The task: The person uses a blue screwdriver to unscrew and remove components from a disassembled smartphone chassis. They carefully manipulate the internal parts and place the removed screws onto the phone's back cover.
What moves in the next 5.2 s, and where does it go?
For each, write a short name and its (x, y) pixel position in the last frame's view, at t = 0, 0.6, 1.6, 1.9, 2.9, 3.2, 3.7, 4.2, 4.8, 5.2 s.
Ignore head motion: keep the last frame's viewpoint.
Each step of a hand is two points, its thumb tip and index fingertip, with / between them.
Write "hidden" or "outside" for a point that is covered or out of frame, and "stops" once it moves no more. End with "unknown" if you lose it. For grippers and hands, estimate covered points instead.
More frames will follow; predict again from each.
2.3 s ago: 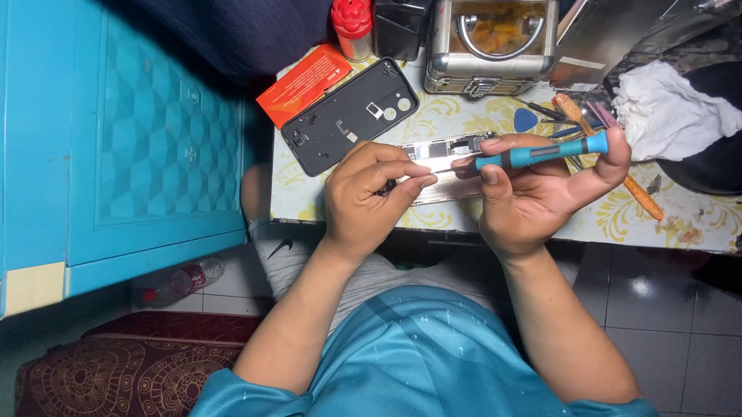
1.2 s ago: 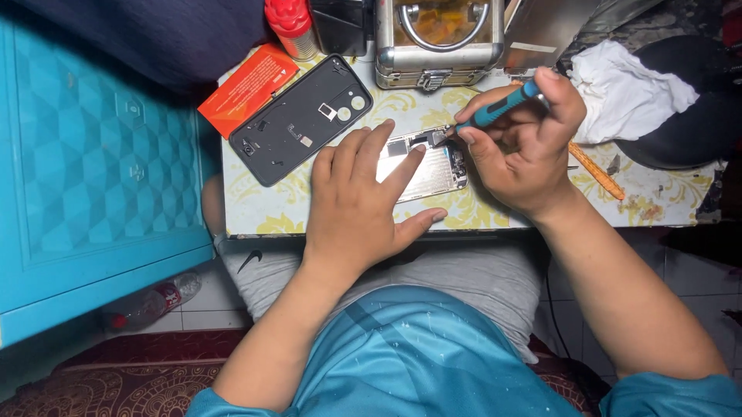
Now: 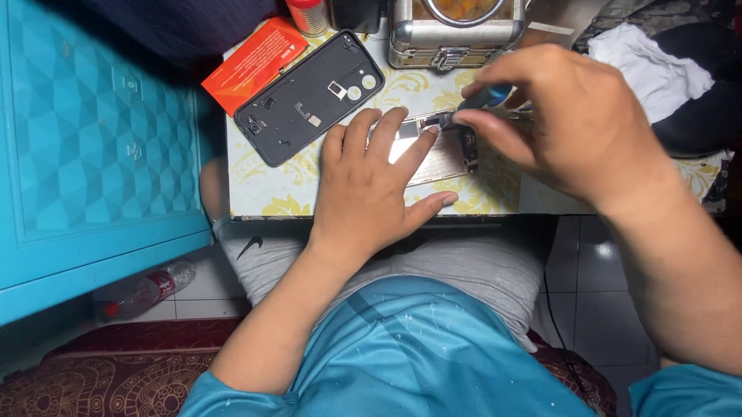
blue screwdriver: (483, 97) (467, 101) (463, 89) (461, 84) (509, 82) (517, 74) (496, 71) (483, 80) (468, 86) hidden
left hand: (455, 195)/(429, 130) (452, 192)/(424, 133) (447, 197)/(421, 143) (451, 197)/(428, 136) (448, 182)/(420, 113) (449, 185)/(429, 128) (455, 188)/(427, 129) (459, 192)/(426, 130) (458, 190)/(425, 130) (457, 193)/(423, 143)
right hand: (462, 116)/(486, 77) (474, 103)/(506, 69) (455, 109)/(497, 78) (461, 101)/(477, 54) (485, 102)/(567, 42) (495, 88)/(588, 37) (476, 89)/(558, 38) (465, 98)/(534, 47) (463, 106)/(512, 61) (435, 92)/(490, 73)

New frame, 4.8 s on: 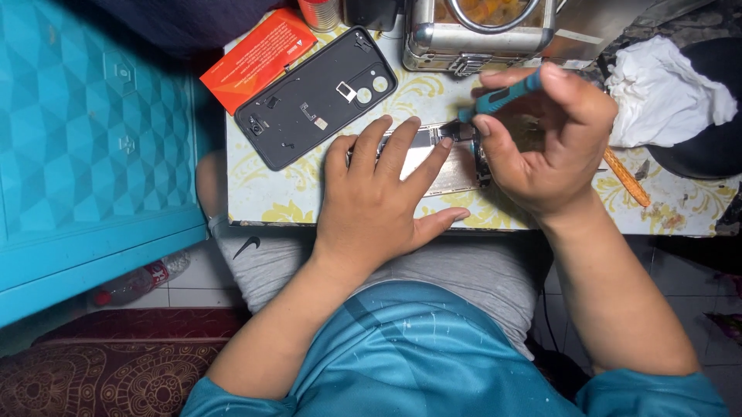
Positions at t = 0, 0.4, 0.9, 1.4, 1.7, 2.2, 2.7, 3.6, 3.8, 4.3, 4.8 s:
blue screwdriver: (495, 101) hidden hidden hidden hidden (494, 89) (508, 83) (589, 100) (600, 122) (593, 124) (591, 127)
open smartphone chassis: (417, 161) (418, 166) (419, 167) (419, 166) (420, 168) (421, 166) (422, 162) (429, 163) (432, 164) (442, 160) (434, 154)
left hand: (474, 209)/(442, 143) (473, 212)/(439, 156) (471, 211)/(443, 156) (467, 211)/(444, 155) (466, 211)/(443, 157) (473, 210)/(445, 148) (474, 209)/(447, 144) (474, 211)/(453, 133) (470, 198)/(454, 135) (473, 200)/(442, 174) (487, 202)/(474, 171)
right hand: (486, 121)/(548, 79) (457, 103)/(518, 86) (476, 106)/(547, 109) (539, 103)/(550, 117) (449, 99)/(505, 75) (467, 111)/(539, 53) (481, 107)/(563, 52) (555, 107)/(683, 69) (567, 125)/(695, 102) (555, 129)/(678, 102) (554, 136)/(667, 110)

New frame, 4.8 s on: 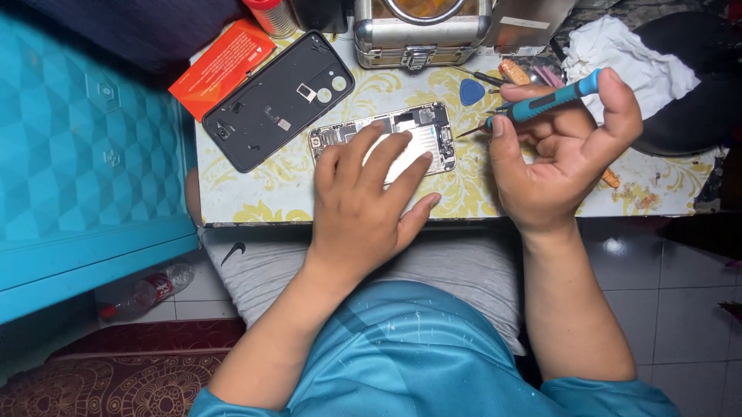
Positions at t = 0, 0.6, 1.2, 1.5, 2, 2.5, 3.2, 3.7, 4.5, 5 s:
blue screwdriver: (530, 108) (518, 116) (510, 120) (510, 121) (511, 122) (512, 121) (503, 123) (487, 118) (483, 120) (474, 133)
left hand: (439, 189)/(425, 160) (438, 187)/(444, 146) stops
right hand: (501, 120)/(594, 84) (490, 135)/(574, 99) (485, 137)/(563, 103) (484, 137)/(563, 107) (485, 139)/(568, 104) (486, 137)/(568, 104) (504, 139)/(555, 110) (473, 136)/(522, 96) (486, 118)/(523, 84) (475, 112)/(534, 92)

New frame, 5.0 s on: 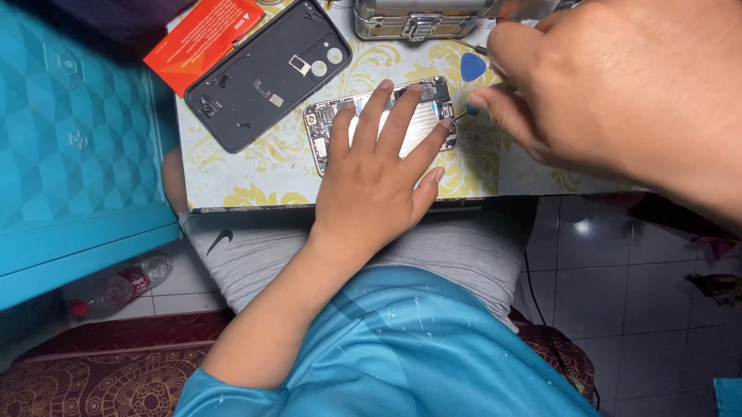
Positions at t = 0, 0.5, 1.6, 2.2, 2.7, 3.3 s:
blue screwdriver: (479, 105) (485, 96) (527, 73) (535, 155) (525, 144) (547, 210)
open smartphone chassis: (380, 126) (380, 127) (382, 123) (382, 125) (415, 119) (439, 166)
left hand: (437, 169)/(444, 124) (436, 170)/(443, 127) (440, 170)/(451, 125) (435, 157)/(446, 102) (466, 146)/(436, 35) (488, 144)/(464, 68)
right hand: (482, 83)/(543, 61) (484, 112)/(533, 76) (528, 90)/(539, 47) (525, 157)/(517, 140) (486, 136)/(486, 98) (489, 202)/(497, 178)

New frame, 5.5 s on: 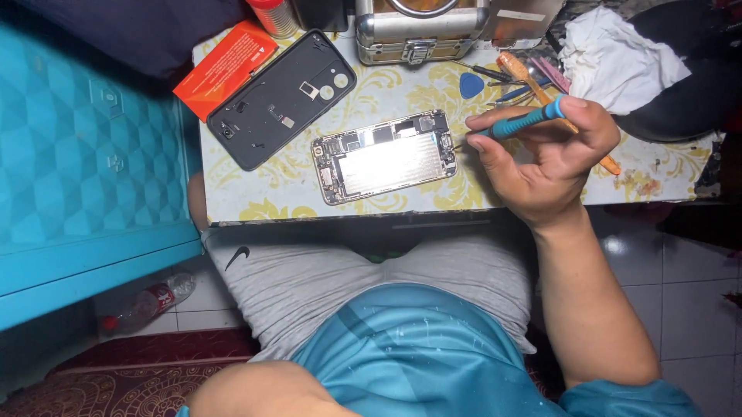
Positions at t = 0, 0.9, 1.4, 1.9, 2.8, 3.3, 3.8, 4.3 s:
blue screwdriver: (510, 125) (485, 132) (487, 134) (492, 125) (492, 130) (476, 128) (471, 135) (473, 139)
right hand: (477, 139)/(556, 117) (472, 140)/(513, 113) (491, 138)/(524, 110) (502, 132)/(537, 100) (490, 134)/(484, 102) (486, 123)/(525, 108) (548, 118)/(533, 122) (527, 111)/(514, 115)

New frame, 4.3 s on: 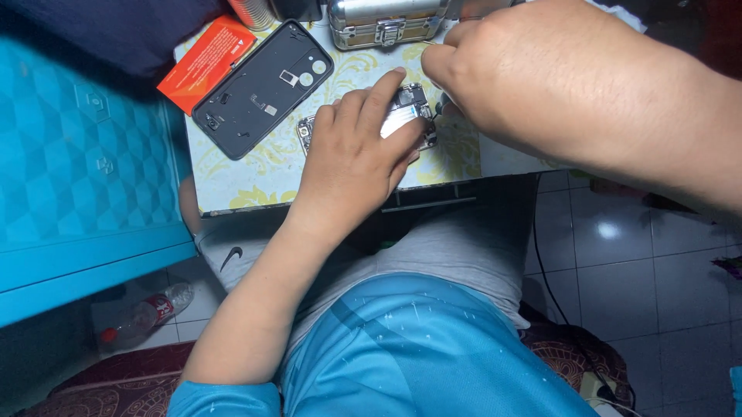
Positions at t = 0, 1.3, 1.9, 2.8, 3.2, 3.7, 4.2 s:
blue screwdriver: (446, 101) (495, 135) (510, 146) (521, 68) (478, 75) (480, 77) (465, 86)
open smartphone chassis: (369, 130) (404, 122) (416, 131) (371, 127) stops
left hand: (413, 147)/(415, 126) (438, 144)/(434, 89) (449, 150)/(463, 98) (405, 157)/(429, 119) (406, 151)/(422, 124) stops
right hand: (493, 68)/(482, 73) (464, 142)/(457, 96) (470, 161)/(475, 119) (499, 66)/(572, 4) (454, 88)/(515, 49) (455, 89)/(518, 52) (456, 101)/(494, 61)

